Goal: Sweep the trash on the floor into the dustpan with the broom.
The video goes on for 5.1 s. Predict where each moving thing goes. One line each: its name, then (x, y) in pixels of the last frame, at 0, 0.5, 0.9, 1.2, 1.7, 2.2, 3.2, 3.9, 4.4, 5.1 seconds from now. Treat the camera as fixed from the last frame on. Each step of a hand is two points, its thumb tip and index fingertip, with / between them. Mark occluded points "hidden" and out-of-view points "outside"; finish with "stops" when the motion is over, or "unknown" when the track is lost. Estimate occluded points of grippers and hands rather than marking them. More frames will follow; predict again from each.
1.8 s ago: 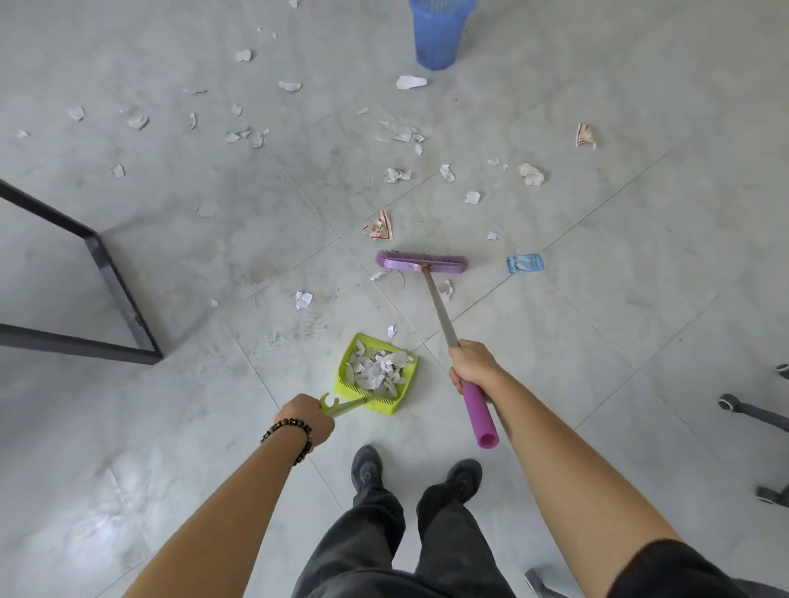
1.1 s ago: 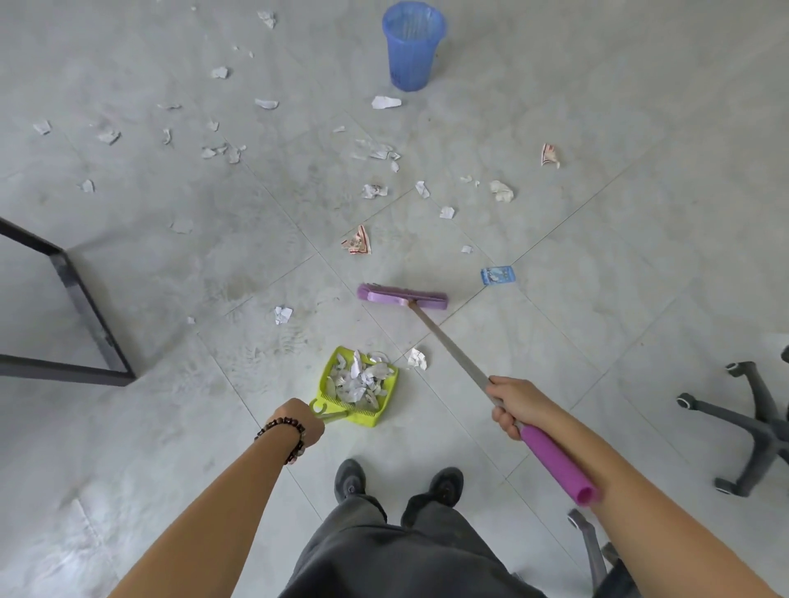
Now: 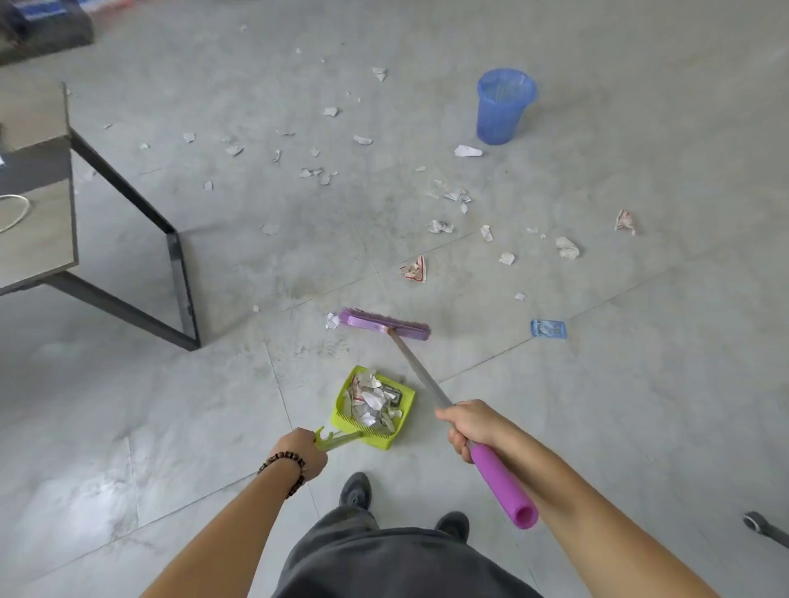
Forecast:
purple broom: (422, 374) (357, 342) (254, 278) (239, 272) (315, 263) (319, 267) (363, 213) (463, 154) (428, 191) (410, 220)
lime green dustpan: (372, 407) (295, 366) (231, 321) (220, 312) (235, 306) (260, 292) (310, 250) (402, 201) (379, 211) (362, 225)
red and white wrapper: (414, 269) (414, 269) (414, 269) (414, 269) (414, 269) (414, 269) (414, 269) (414, 269) (388, 182) (371, 224)
crumpled white paper: (332, 321) (314, 318) (291, 297) (291, 297) (289, 285) (298, 281) (353, 265) (416, 234) hidden hidden
left hand: (308, 454)/(317, 458) (242, 431)/(259, 429) (188, 372)/(201, 375) (191, 358)/(200, 360) (196, 340)/(205, 344) (220, 324)/(224, 329) (263, 281)/(271, 286) (350, 215)/(353, 221) (339, 221)/(339, 222) (319, 240)/(326, 246)
right hand: (437, 416)/(446, 429) (378, 378)/(385, 383) (273, 307)/(276, 314) (259, 298)/(263, 303) (346, 284)/(344, 288) (340, 291)/(342, 301) (367, 249)/(372, 250) (468, 174)/(463, 179) (443, 204)/(442, 207) (408, 248)/(406, 250)

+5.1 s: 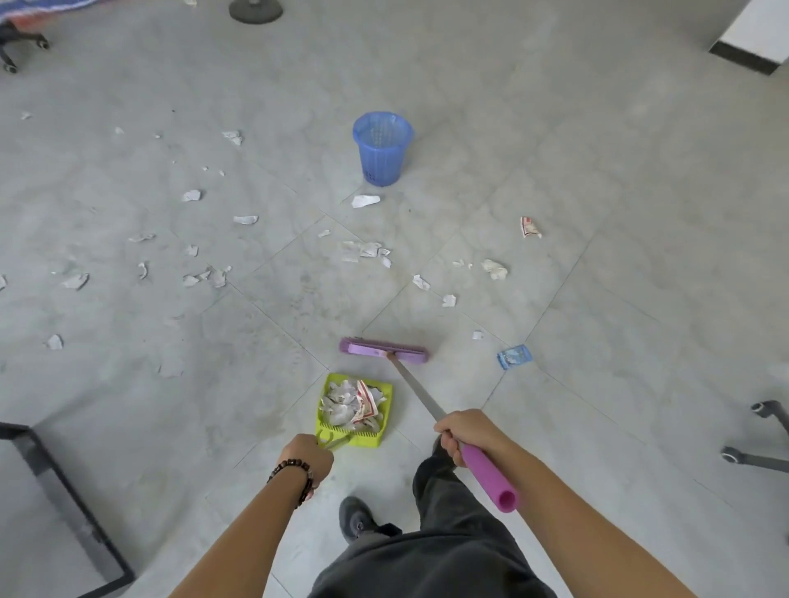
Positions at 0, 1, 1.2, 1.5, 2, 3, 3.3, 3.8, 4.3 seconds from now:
purple broom: (422, 393) (585, 277) (579, 247) (569, 215) (536, 245) (524, 258) (528, 258) (523, 272) (494, 291)
lime green dustpan: (354, 411) (498, 293) (501, 282) (490, 271) (474, 254) (459, 264) (455, 276) (455, 280) (446, 286)
red and white wrapper: (365, 404) (507, 291) (508, 281) (498, 270) (482, 253) (468, 262) (465, 274) (465, 279) (457, 284)
blue packet: (514, 356) (565, 268) (451, 322) (451, 322) (451, 322) (451, 322) (451, 322) (467, 252) (447, 271)
crumpled cream paper: (494, 269) (494, 269) (494, 269) (494, 269) (514, 208) (501, 245) (501, 245) hidden hidden
left hand: (310, 462)/(321, 464) (459, 322)/(464, 326) (462, 296)/(467, 300) (441, 292)/(444, 295) (450, 279)/(449, 282) (434, 285)/(438, 282) (421, 293)/(425, 295) stops
right hand: (438, 434)/(440, 441) (588, 298)/(596, 297) (579, 273)/(586, 274) (567, 241)/(564, 241) (554, 275)/(547, 282) (547, 286)/(539, 288) (539, 292)/(531, 292) (553, 285)/(560, 292) (513, 320)/(512, 318)

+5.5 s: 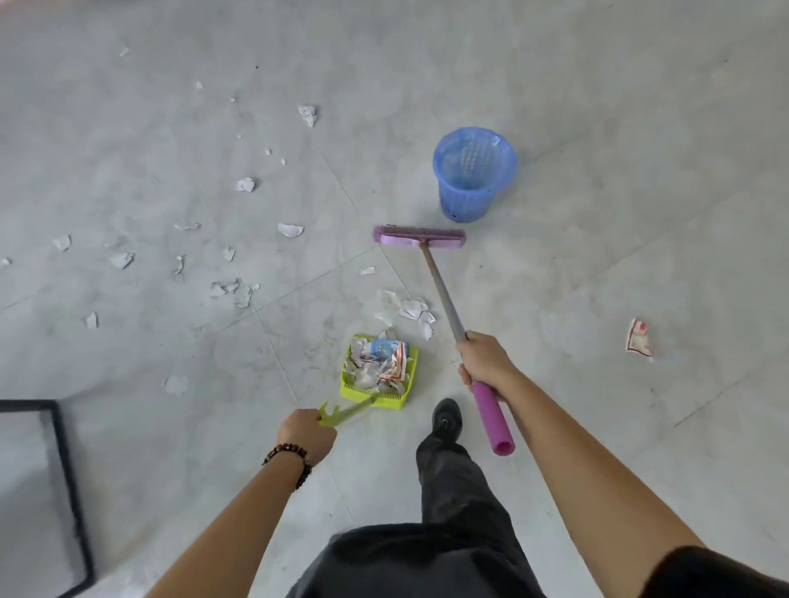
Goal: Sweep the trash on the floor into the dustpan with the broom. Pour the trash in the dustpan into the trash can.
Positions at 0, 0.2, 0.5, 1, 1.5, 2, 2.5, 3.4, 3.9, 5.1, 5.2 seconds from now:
purple broom: (446, 301) (430, 258) (438, 286) (434, 269) (411, 312) (394, 327) (384, 321) (358, 330) (353, 369) (644, 95) (659, 79)
lime green dustpan: (378, 371) (382, 347) (374, 332) (342, 327) (336, 319) (330, 332) (330, 334) (301, 360) (296, 361) (536, 40) (544, 31)
red and white wrapper: (397, 366) (400, 340) (390, 325) (362, 323) (357, 314) (349, 328) (348, 335) (321, 364) hidden hidden hidden
blue packet: (383, 349) (385, 325) (375, 311) (353, 306) (342, 297) hidden hidden (301, 354) (289, 362) (528, 49) (536, 39)
long white paper scrap: (429, 240) (429, 240) (431, 216) (422, 224) (410, 253) (343, 282) (344, 299) (325, 329) hidden hidden hidden
clump of white paper scraps: (415, 311) (415, 311) (415, 311) (415, 311) (378, 275) (311, 309) hidden hidden hidden hidden hidden
left hand: (320, 435)/(325, 438) (328, 413)/(337, 412) (324, 385)/(330, 389) (299, 356)/(301, 362) (293, 349)/(295, 354) (287, 354)/(287, 360) (280, 362)/(279, 368) (246, 405)/(250, 410) (253, 392)/(260, 396) (452, 106)/(461, 108) (458, 90)/(469, 95)
right hand: (464, 350)/(458, 355) (448, 291)/(438, 293) (476, 319)/(470, 318) (465, 312)/(460, 318) (423, 353)/(412, 355) (425, 341)/(420, 353) (396, 364)/(390, 370) (375, 364)/(368, 372) (374, 405)/(376, 409) (642, 163)/(668, 147) (657, 144)/(681, 127)

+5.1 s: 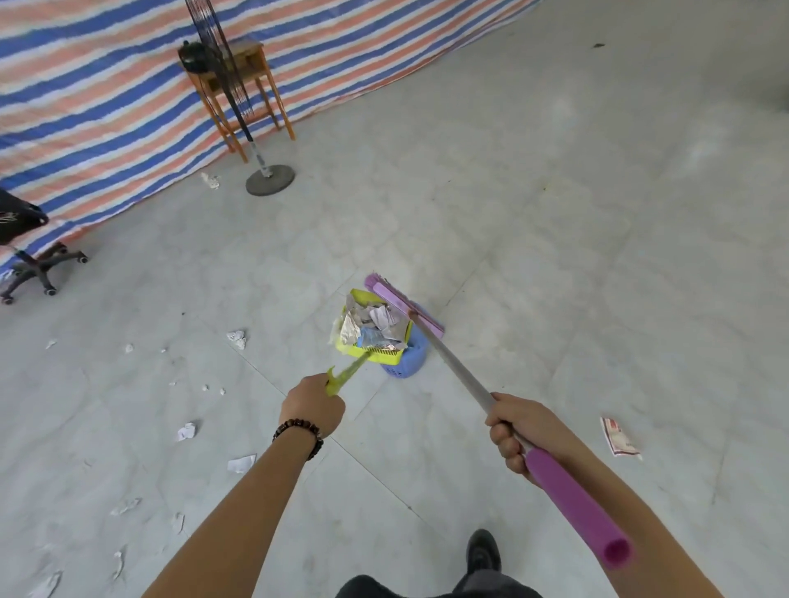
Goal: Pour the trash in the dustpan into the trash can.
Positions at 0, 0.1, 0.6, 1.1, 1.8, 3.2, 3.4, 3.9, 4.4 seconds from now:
purple broom: (461, 371) (466, 354) (457, 327) (446, 375) (444, 382) (434, 404) (424, 419) (421, 419) (418, 424)
lime green dustpan: (372, 328) (376, 317) (367, 297) (370, 295) (356, 300) (342, 294) (356, 306) (348, 292) (347, 301)
blue packet: (369, 335) (373, 324) (362, 304) (365, 300) (349, 304) hidden hidden hidden hidden
left hand: (324, 401)/(333, 400) (326, 385)/(336, 384) (307, 346)/(317, 348) (333, 373)/(347, 349) (334, 371)/(344, 363) (339, 411)/(329, 424) (325, 421)/(319, 423) (322, 429)/(317, 435) (312, 434)/(311, 434)
right hand: (488, 424)/(498, 412) (491, 403)/(499, 390) (474, 368)/(479, 362) (453, 406)/(459, 409) (449, 408)/(453, 412) (436, 427)/(438, 433) (434, 434)/(439, 435) (427, 437)/(430, 441) (424, 442)/(425, 446)

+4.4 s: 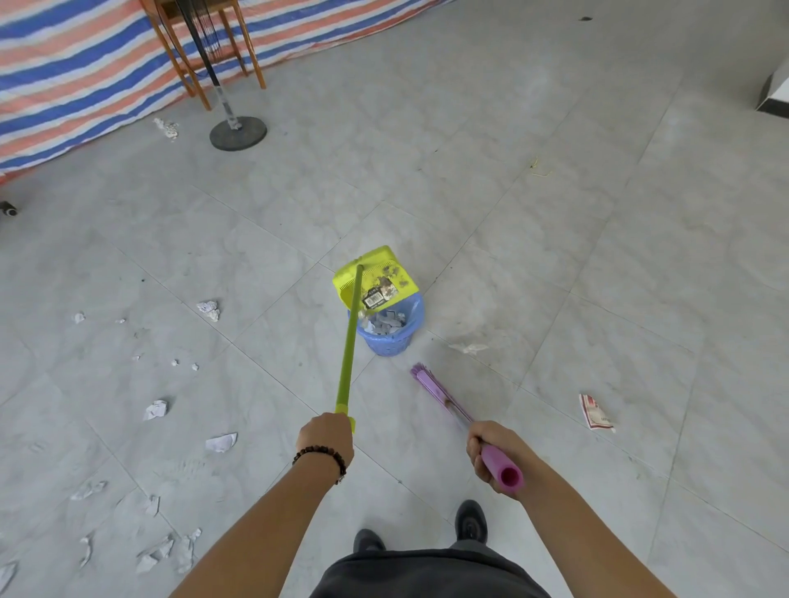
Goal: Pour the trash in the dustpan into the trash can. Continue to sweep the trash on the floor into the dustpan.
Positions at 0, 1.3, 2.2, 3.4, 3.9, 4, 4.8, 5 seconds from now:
purple broom: (464, 418) (575, 408) (593, 393) (705, 470) (671, 443) (655, 442) (503, 438) (421, 476)
lime green dustpan: (375, 282) (508, 281) (504, 399) (587, 437) (583, 442) (582, 444) (441, 453) (360, 503)
red and white wrapper: (595, 413) (595, 413) (595, 413) (570, 429) (505, 440) (504, 439) (396, 445) (341, 477)
left hand: (340, 426)/(336, 425) (450, 357)/(435, 377) (470, 431)/(477, 428) (540, 439)/(540, 441) (534, 444)/(535, 446) (532, 445)/(533, 447) (410, 568)/(416, 564) outside
right hand: (469, 437)/(475, 442) (565, 457)/(567, 456) (622, 452)/(609, 446) (717, 508)/(729, 514) (690, 487)/(687, 487) (670, 495)/(659, 492) (537, 486)/(534, 481) (466, 512)/(475, 514)

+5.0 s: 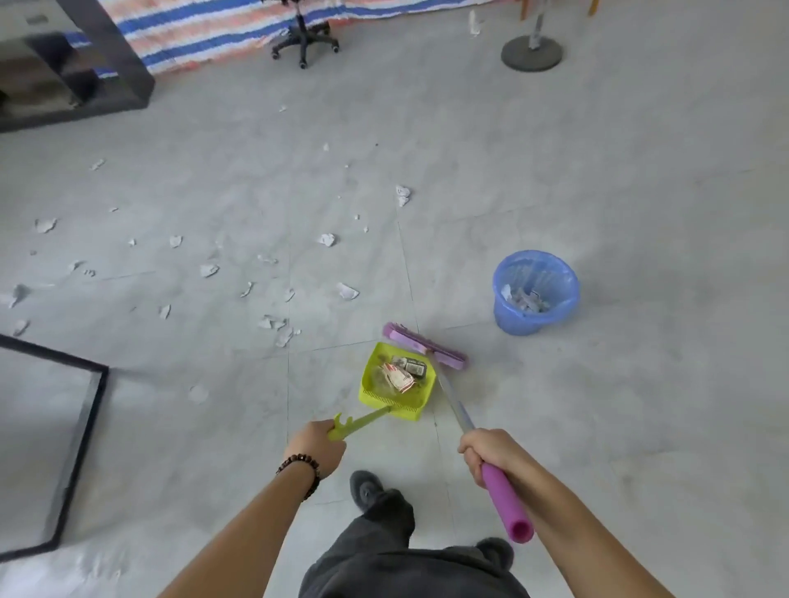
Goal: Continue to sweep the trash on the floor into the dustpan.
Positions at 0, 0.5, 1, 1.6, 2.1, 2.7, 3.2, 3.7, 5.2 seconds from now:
purple broom: (452, 399) (273, 319) (213, 230) (200, 247) (190, 282) (196, 307) (162, 285) (222, 262) (130, 314)
lime green dustpan: (397, 381) (219, 348) (177, 295) (151, 296) (125, 329) (139, 322) (135, 325) (154, 335) (146, 367)
red and white wrapper: (398, 377) (279, 365) (249, 355) (247, 359) (239, 369) (240, 367) (238, 370) (250, 380) (247, 405)
left hand: (335, 444)/(345, 436) (187, 401)/(197, 400) (141, 334)/(146, 340) (130, 334)/(141, 335) (106, 353)/(117, 358) (106, 350)/(117, 353) (101, 353)/(109, 357) (106, 372)/(123, 371) (94, 418)/(114, 414)
right hand: (464, 455)/(470, 461) (298, 359)/(293, 356) (225, 248)/(228, 257) (221, 265)/(222, 273) (205, 306)/(207, 311) (206, 333)/(209, 344) (184, 290)/(180, 290) (232, 283)/(231, 289) (161, 315)/(158, 300)

